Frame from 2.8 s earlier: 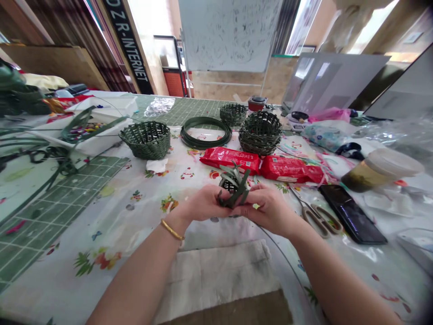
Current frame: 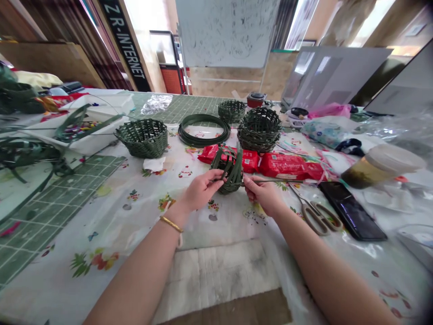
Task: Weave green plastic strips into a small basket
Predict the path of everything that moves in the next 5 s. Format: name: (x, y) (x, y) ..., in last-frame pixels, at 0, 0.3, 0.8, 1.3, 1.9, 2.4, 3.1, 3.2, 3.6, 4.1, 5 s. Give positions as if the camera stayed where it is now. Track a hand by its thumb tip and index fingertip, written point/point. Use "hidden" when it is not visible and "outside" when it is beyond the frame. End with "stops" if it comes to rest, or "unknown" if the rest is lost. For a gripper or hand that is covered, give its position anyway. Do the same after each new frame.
small unfinished green woven basket with loose strip ends: (228, 172) (229, 173) (222, 176) (227, 189) (232, 192) (233, 190) (234, 190) (233, 190) (230, 183) (227, 184) (230, 181)
left hand: (225, 183)/(228, 175) (228, 184)/(228, 178) (223, 179)/(218, 168) (228, 176)/(219, 164) (231, 216)/(235, 176) (233, 207)/(237, 176) (240, 206)/(236, 178) (239, 205)/(236, 179) (235, 201)/(230, 170) (213, 178)/(218, 165) (226, 201)/(224, 169)
right hand: (244, 177)/(246, 186) (243, 179)/(242, 189) (245, 191)/(251, 193) (232, 214)/(235, 175) (231, 216)/(239, 179) (231, 212)/(240, 179) (237, 212)/(241, 181) (235, 210)/(241, 182) (229, 202)/(237, 176) (234, 204)/(241, 180) (235, 200)/(243, 177)

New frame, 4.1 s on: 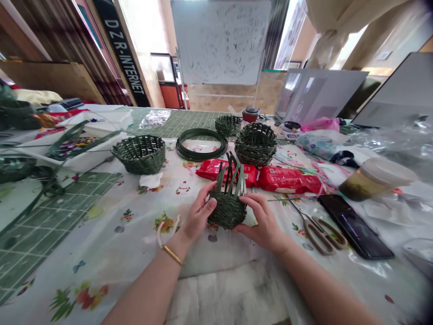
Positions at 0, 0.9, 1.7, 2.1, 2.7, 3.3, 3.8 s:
left hand: (213, 197)/(217, 183) (226, 220)/(223, 186) (228, 221)/(222, 190) (203, 194)/(205, 182) (217, 211)/(211, 196) (218, 214)/(219, 192) (221, 213)/(217, 191)
right hand: (234, 224)/(241, 198) (235, 219)/(243, 194) (231, 222)/(242, 197) (237, 217)/(243, 198) (242, 217)/(240, 203) (233, 211)/(243, 192) (230, 212)/(241, 189)

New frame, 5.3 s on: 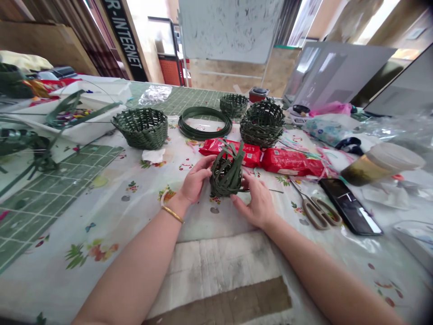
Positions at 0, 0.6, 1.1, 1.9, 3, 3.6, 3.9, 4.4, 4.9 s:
small unfinished green woven basket with loose strip ends: (227, 174) (223, 175) (228, 172) (230, 170) (231, 194) (239, 197) (239, 199) (239, 204) (237, 192)
left hand: (213, 175)/(217, 157) (221, 188)/(218, 154) (216, 184)/(220, 156) (223, 181)/(224, 166) (224, 166)/(220, 158) (237, 224)/(241, 172) (241, 230)/(239, 180) (236, 227)/(240, 189) (236, 216)/(239, 182)

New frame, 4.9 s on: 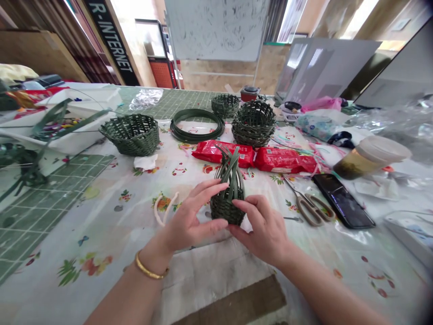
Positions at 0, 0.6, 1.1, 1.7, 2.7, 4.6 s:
small unfinished green woven basket with loose strip ends: (228, 196) (217, 189) (223, 196) (220, 194) (214, 191) (215, 188)
left hand: (227, 222)/(229, 187) (226, 208)/(211, 165) (206, 197)/(192, 170) (227, 216)/(216, 217) (217, 209)/(213, 206) (222, 198)/(218, 196)
right hand: (232, 221)/(234, 202) (224, 217)/(232, 208) (231, 208)/(240, 217) (226, 217)/(237, 226) (238, 214)/(235, 219) (241, 205)/(237, 198)

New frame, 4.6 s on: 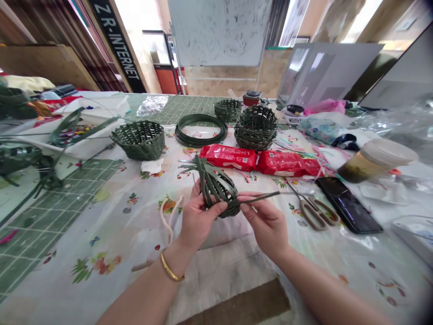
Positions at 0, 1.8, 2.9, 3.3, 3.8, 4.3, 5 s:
small unfinished green woven basket with loose strip ends: (219, 190) (217, 192) (220, 193) (222, 197) (226, 201) (229, 204) (222, 201)
right hand: (243, 207)/(239, 200) (239, 217)/(234, 212) (247, 229)/(226, 208) (243, 225)/(236, 216) (241, 225)/(246, 228) (241, 214)/(233, 208) (240, 215)/(242, 214)

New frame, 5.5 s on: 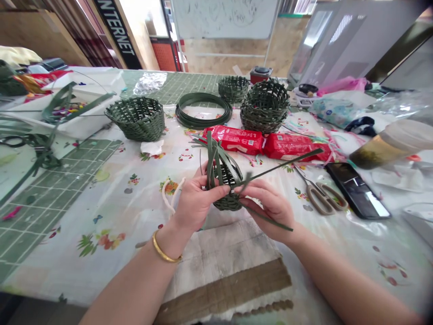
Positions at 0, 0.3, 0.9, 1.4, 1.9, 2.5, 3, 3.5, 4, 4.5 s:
small unfinished green woven basket with loose strip ends: (225, 181) (225, 181) (226, 181) (228, 181) (232, 179) (224, 175) (224, 169) (231, 167) stops
left hand: (230, 186)/(227, 184) (230, 185)/(228, 185) (228, 190)/(228, 187) (224, 196)/(231, 193) (228, 198)/(233, 196) (217, 186)/(224, 173) (227, 194)/(234, 180) (229, 190)/(237, 170) (231, 190)/(232, 188) (232, 192)/(233, 192)
right hand: (245, 204)/(235, 194) (239, 200)/(240, 189) (242, 192)/(247, 197) (241, 195)/(248, 203) (245, 190)/(252, 200) (240, 186)/(246, 198) (239, 184)/(242, 196) (241, 184)/(243, 197) (239, 188)/(240, 195) (234, 196)/(239, 196)

